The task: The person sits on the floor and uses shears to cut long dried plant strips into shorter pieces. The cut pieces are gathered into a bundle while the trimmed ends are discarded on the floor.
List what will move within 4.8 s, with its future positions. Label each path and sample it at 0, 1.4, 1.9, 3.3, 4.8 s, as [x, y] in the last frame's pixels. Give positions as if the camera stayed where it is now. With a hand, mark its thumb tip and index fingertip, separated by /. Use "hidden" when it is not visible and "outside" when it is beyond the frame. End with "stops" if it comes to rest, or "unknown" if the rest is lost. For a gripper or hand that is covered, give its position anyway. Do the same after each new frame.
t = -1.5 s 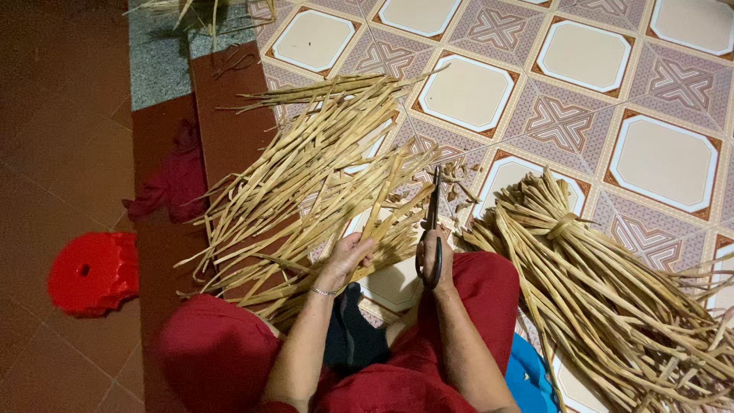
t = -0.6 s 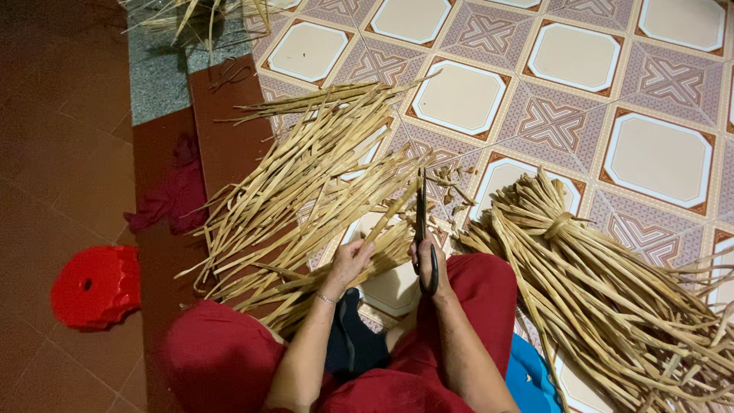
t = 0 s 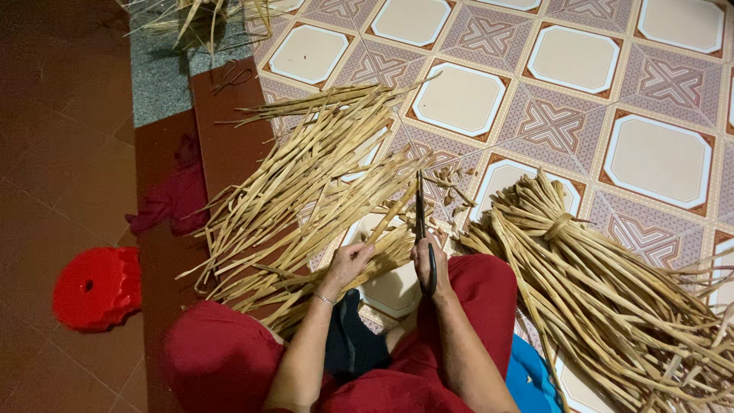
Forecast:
black metal shears: [423, 234] [471, 235] [468, 234] [416, 233] [410, 242]
long dried plant strip: [367, 243] [275, 259] [331, 275] hidden hidden
wide pale dried plant strip: hidden hidden hidden [365, 246] [350, 239]
left hand: [372, 247]/[370, 259] [341, 244]/[342, 238] [362, 266]/[366, 253] [365, 251]/[364, 244] [379, 223]/[377, 222]
right hand: [425, 239]/[416, 235] [487, 235]/[458, 227] [485, 231]/[456, 226] [401, 233]/[405, 234] [409, 246]/[403, 235]

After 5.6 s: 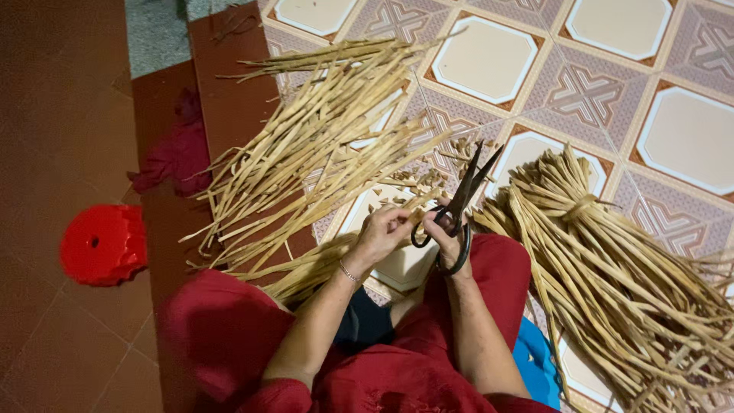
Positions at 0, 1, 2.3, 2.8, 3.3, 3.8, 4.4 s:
black metal shears: [458, 206] [454, 207] [621, 224] [660, 253] [573, 226] [462, 191] [454, 195]
wide pale dried plant strip: [369, 234] [374, 240] [307, 215] [276, 241] [409, 238] [262, 212] [276, 241]
left hand: [409, 226]/[411, 218] [416, 223]/[415, 223] [100, 213]/[99, 212] outside outside [404, 210]/[413, 196] [413, 220]/[412, 217]
right hand: [428, 222]/[440, 200] [427, 228]/[437, 205] [586, 207]/[619, 205] [636, 245]/[656, 240] [650, 237]/[659, 233] [433, 212]/[447, 186] [419, 217]/[436, 189]

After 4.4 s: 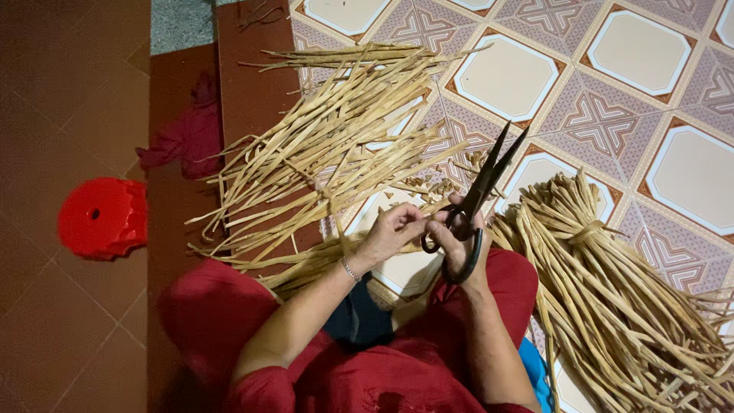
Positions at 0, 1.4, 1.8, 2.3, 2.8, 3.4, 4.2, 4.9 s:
black metal shears: [471, 206] [472, 203] [480, 215] [479, 215] [461, 220] [475, 207] [421, 235] [422, 236]
wide pale dried plant strip: [361, 235] [343, 234] [331, 241] [331, 241] [331, 241] hidden hidden hidden
small bunch of dried plant strips: hidden hidden hidden [340, 223] [365, 209] [371, 233] [365, 229] [372, 229]
left hand: [426, 227]/[425, 223] [377, 228]/[370, 228] [364, 215]/[365, 204] [337, 220]/[339, 217] [381, 211]/[380, 201] [385, 240]/[383, 224] [402, 207]/[401, 214] [404, 209]/[407, 215]
right hand: [434, 225]/[454, 198] [455, 209]/[470, 205] [466, 210]/[467, 209] [464, 210]/[465, 212] [450, 214]/[448, 225] [447, 211]/[463, 192] [421, 238]/[409, 238] [423, 241]/[414, 243]

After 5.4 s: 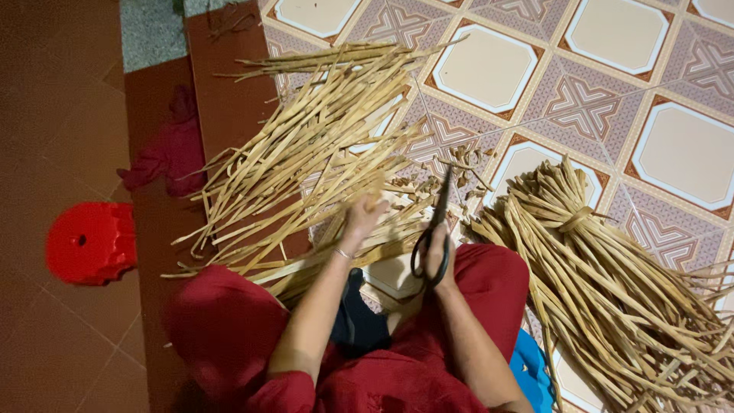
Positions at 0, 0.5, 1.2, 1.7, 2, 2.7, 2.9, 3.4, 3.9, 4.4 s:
black metal shears: [437, 227] [450, 225] [474, 212] [470, 212] [456, 211] [440, 218] [415, 234] [413, 233] [435, 228] [446, 231]
small bunch of dried plant strips: [358, 218] [348, 209] [368, 231] [373, 227] [378, 231] [379, 222] [368, 215] [368, 216] [356, 202] [350, 199]
left hand: [385, 205]/[381, 208] [372, 212]/[367, 205] [375, 235]/[380, 234] [389, 227]/[392, 225] [411, 224]/[409, 214] [401, 210]/[397, 217] [390, 198]/[389, 201] [393, 199]/[392, 202] [371, 184]/[362, 173] [370, 194]/[363, 198]
right hand: [443, 225]/[424, 228] [459, 219]/[435, 226] [448, 211]/[465, 198] [437, 215]/[454, 200] [426, 222]/[442, 203] [421, 229]/[429, 219] [413, 236]/[408, 245] [413, 237]/[408, 243] [440, 225]/[421, 233] [450, 223]/[431, 230]

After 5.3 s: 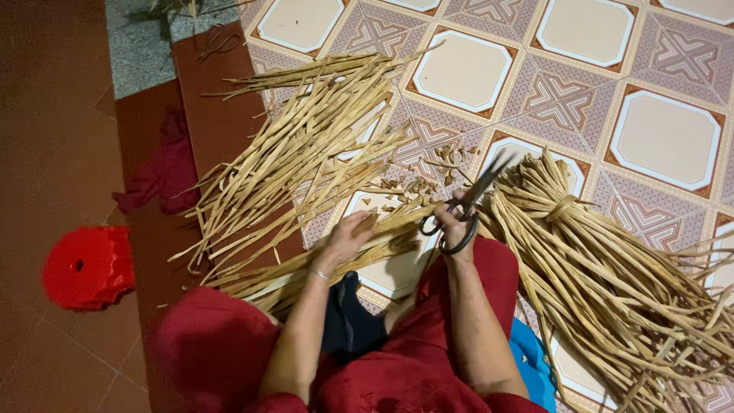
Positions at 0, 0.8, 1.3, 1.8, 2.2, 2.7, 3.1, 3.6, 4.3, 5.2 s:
black metal shears: [464, 205] [403, 236] [404, 234] [404, 235] [440, 225] [451, 219] [431, 225] [427, 218] [440, 215] [429, 217]
small bunch of dried plant strips: [361, 232] [361, 216] [364, 218] [365, 222] [343, 202] [354, 236] [326, 258] hidden hidden hidden
thin dried plant strip: hidden hidden hidden hidden hidden hidden [348, 209] [362, 224] [362, 233] hidden
left hand: [375, 231]/[371, 214] [379, 200]/[379, 207] [383, 203]/[383, 209] [386, 207]/[387, 212] [358, 190]/[359, 198] [393, 204]/[383, 197] [372, 204]/[362, 196] [383, 216]/[382, 212] [388, 226]/[386, 225] [353, 214]/[350, 219]
right hand: [438, 209]/[455, 194] [402, 239]/[400, 232] [402, 241]/[402, 235] [401, 240]/[398, 237] [449, 217]/[427, 225] [461, 213]/[438, 215] [434, 219]/[422, 227] [427, 215]/[418, 229] [444, 211]/[426, 220] [430, 212]/[419, 222]

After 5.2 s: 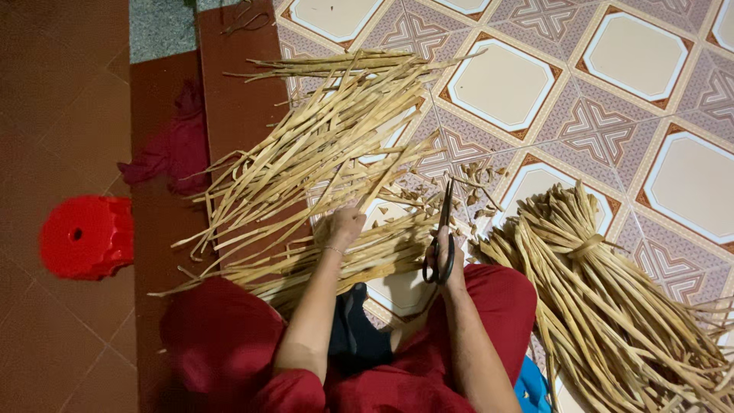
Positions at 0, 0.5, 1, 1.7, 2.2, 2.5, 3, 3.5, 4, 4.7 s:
black metal shears: [443, 234] [438, 236] [442, 234] [457, 235] [434, 249] [412, 271] [415, 268] [421, 246] [430, 241] [433, 241]
pale dried plant strip: [353, 213] [347, 219] [361, 235] [353, 241] hidden hidden hidden hidden hidden hidden
pair of dried plant strips: hidden hidden hidden hidden hidden [332, 218] [339, 218] [353, 221] [370, 234] [372, 235]
left hand: [363, 217]/[359, 221] [357, 217]/[355, 221] [373, 233]/[373, 228] [366, 238]/[366, 234] [366, 227]/[363, 219] [352, 221]/[348, 199] [356, 220]/[346, 208] [365, 211]/[359, 206] [380, 230]/[379, 223] [383, 232]/[383, 226]
right hand: [445, 230]/[432, 237] [442, 232]/[427, 240] [449, 229]/[430, 232] [468, 230]/[442, 237] [435, 238]/[424, 260] [402, 260]/[410, 276] [411, 259]/[410, 278] [426, 241]/[413, 257] [437, 239]/[421, 237] [435, 242]/[423, 242]

